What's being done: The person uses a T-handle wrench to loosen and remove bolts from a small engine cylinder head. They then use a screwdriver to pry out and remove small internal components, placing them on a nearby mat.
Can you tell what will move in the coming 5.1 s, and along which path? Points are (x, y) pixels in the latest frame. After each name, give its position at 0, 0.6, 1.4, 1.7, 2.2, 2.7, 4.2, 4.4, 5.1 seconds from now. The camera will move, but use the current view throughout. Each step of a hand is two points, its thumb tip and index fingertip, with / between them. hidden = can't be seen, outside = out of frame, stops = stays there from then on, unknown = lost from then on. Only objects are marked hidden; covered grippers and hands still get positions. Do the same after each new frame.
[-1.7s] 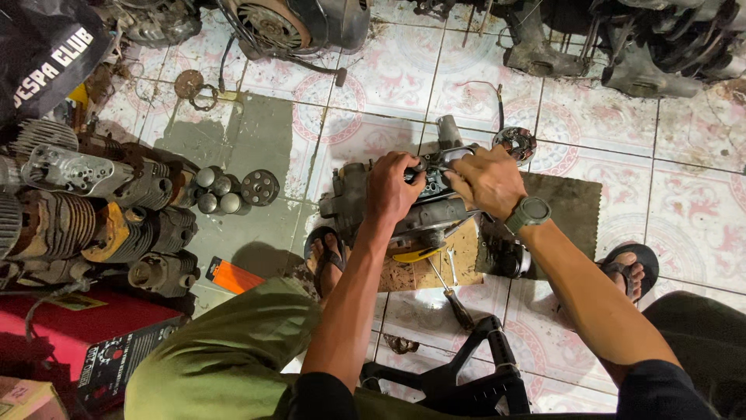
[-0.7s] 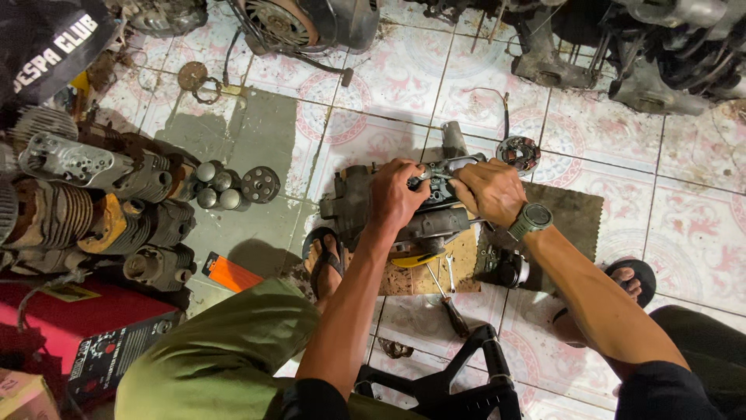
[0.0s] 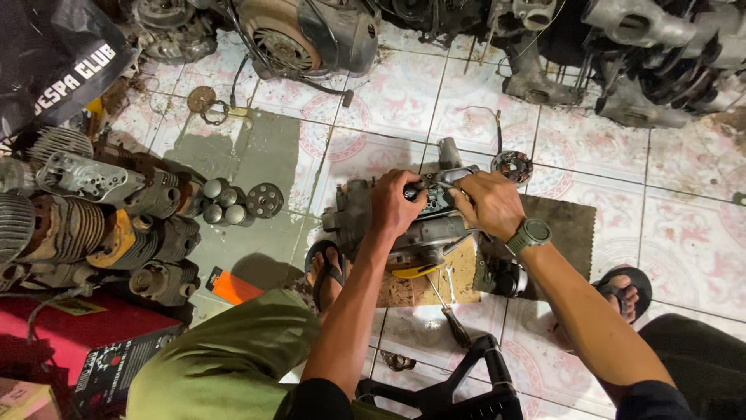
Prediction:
yellow-handled screwdriver: (452, 187) (475, 175) (496, 174) (577, 177) (554, 212) (546, 209) (448, 195) stops
small silver washer: hidden (415, 181) (468, 175) (548, 183) (536, 213) (519, 209) stops
left hand: (424, 193)/(419, 180) (415, 185)/(409, 172) (461, 177)/(462, 174) (510, 183)/(510, 185) (525, 217)/(524, 214) (531, 199)/(540, 194) (423, 191)/(416, 172) stops
right hand: (454, 191)/(458, 191) (477, 182)/(471, 184) (478, 185)/(483, 172) (556, 183)/(557, 182) (537, 215)/(540, 215) (535, 209)/(539, 212) (443, 203)/(453, 200) (445, 202)/(446, 194) (445, 196)/(447, 188)

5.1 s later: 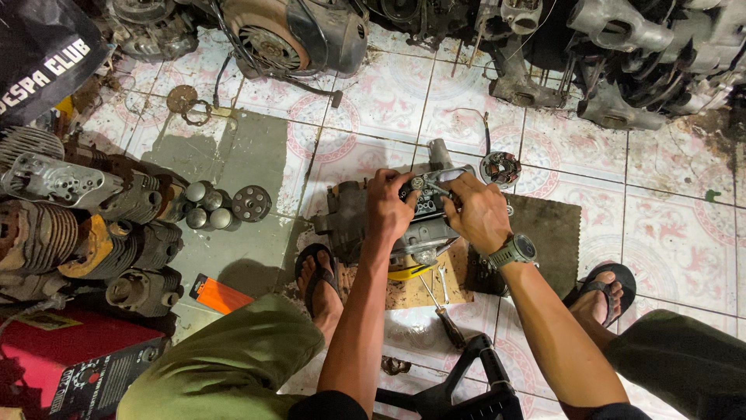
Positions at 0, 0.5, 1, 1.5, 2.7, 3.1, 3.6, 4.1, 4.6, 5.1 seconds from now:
yellow-handled screwdriver: (448, 195) (443, 189) (446, 199) (453, 195) (531, 218) (513, 207) (523, 213) (521, 209) (521, 175) (494, 186)
left hand: (418, 195)/(412, 177) (417, 195)/(411, 177) (415, 195)/(410, 176) (415, 189)/(411, 171) (484, 208)/(482, 201) (486, 200)/(486, 195) (486, 197)/(486, 191) (487, 195)/(486, 191) (484, 187)/(485, 178) (396, 182)/(398, 178)
right hand: (444, 199)/(446, 191) (445, 197)/(445, 187) (444, 206)/(444, 196) (449, 205)/(449, 192) (522, 221)/(524, 223) (511, 214)/(517, 213) (516, 215)/(524, 219) (514, 212)/(519, 215) (521, 185)/(519, 176) (486, 198)/(484, 178)

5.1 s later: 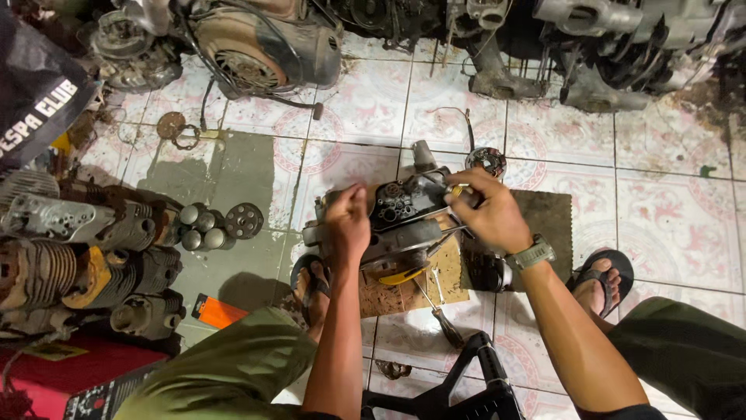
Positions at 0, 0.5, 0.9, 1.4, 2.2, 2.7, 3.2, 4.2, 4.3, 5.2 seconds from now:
yellow-handled screwdriver: (457, 189) (406, 214) (406, 204) (406, 216) (420, 215) (476, 193) (557, 184) (522, 192) (521, 191) (541, 163)
small brass-toned metal ring: hidden (388, 189) (388, 189) (388, 189) (391, 187) (450, 191) (515, 195) (500, 204) (500, 202) (493, 196)
left hand: (362, 193)/(365, 189) (375, 197)/(381, 184) (376, 198)/(382, 185) (377, 199)/(384, 188) (386, 194)/(385, 188) (419, 202)/(422, 198) (507, 201)/(515, 189) (477, 191)/(487, 186) (480, 189)/(489, 183) (363, 163)/(363, 148)
right hand: (451, 201)/(445, 183) (417, 219)/(408, 205) (417, 209)/(409, 199) (415, 211)/(408, 204) (427, 218)/(421, 204) (470, 195)/(459, 195) (525, 194)/(530, 184) (503, 205)/(511, 204) (503, 205)/(511, 203) (531, 175)/(529, 169)

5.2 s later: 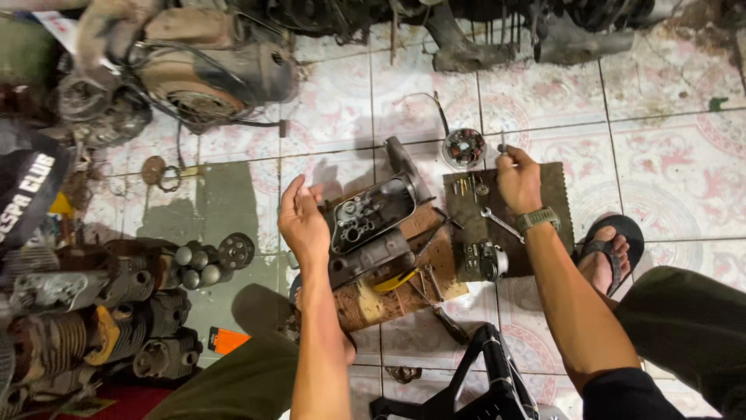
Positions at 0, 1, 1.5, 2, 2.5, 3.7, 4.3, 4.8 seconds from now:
yellow-handled screwdriver: (504, 149) (476, 242) (443, 268) (443, 275) stops
silver open-ended wrench: (501, 224) (501, 224) (501, 224) (501, 224) (492, 217) (395, 199) (393, 195) (388, 193)
left hand: (305, 195)/(303, 179) (327, 232)/(335, 220) (326, 232)/(333, 221) (333, 230)/(337, 216) (348, 223)/(347, 200) (357, 213)/(353, 194) stops
right hand: (501, 160)/(500, 152) (476, 247)/(484, 244) (443, 276)/(450, 266) (460, 237)/(470, 234) (497, 222)/(498, 213) (402, 194)/(397, 185) (389, 191)/(386, 180) (383, 191)/(379, 180)

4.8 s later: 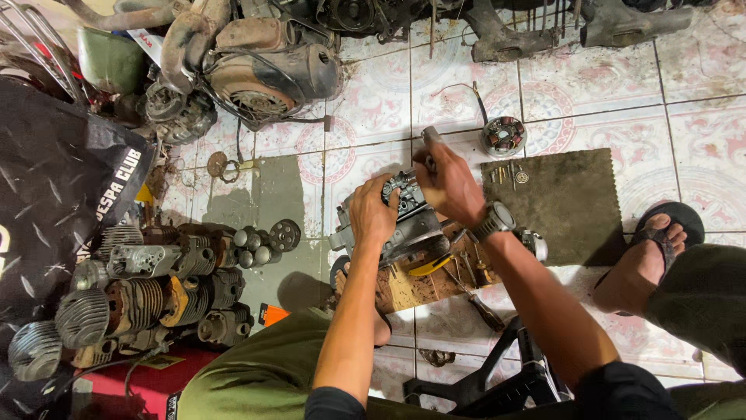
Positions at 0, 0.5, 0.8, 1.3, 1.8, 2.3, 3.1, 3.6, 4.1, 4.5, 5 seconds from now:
silver open-ended wrench: (422, 170) (422, 194) (423, 194) (414, 190) (410, 189) (413, 188) (418, 189) (422, 181) (414, 177) stops
right hand: (417, 169)/(413, 159) (424, 194)/(418, 189) (415, 195)/(414, 190) (417, 195)/(415, 196) (417, 200)/(410, 195) (419, 196)/(413, 191) (428, 211)/(418, 193) (425, 189)/(428, 188) (417, 177)/(421, 181) (414, 171)/(419, 176) (404, 178)/(411, 176)

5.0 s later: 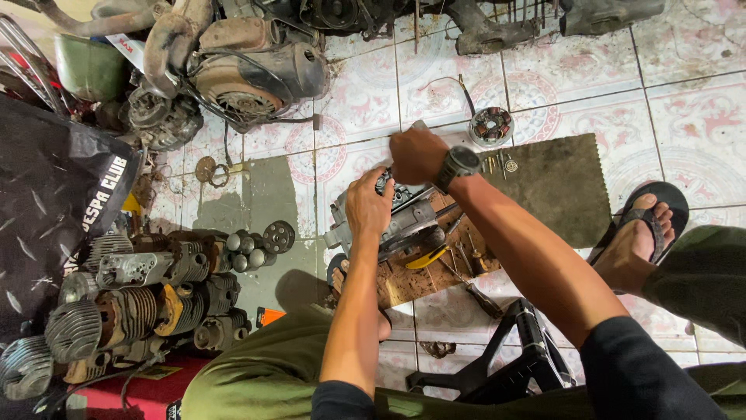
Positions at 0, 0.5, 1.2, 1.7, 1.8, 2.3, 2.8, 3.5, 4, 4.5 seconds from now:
silver open-ended wrench: (403, 170) (405, 173) (406, 180) (420, 174) (418, 172) (405, 162) (393, 141) (406, 155) (406, 161) (413, 190)
right hand: (396, 168)/(403, 166) (411, 191)/(410, 173) (423, 210)/(415, 182) (428, 182)/(420, 174) (426, 180)/(419, 172) (408, 155)/(409, 158) (394, 146)/(389, 142) (402, 151)/(405, 151) (399, 165)/(405, 163) (414, 199)/(420, 199)

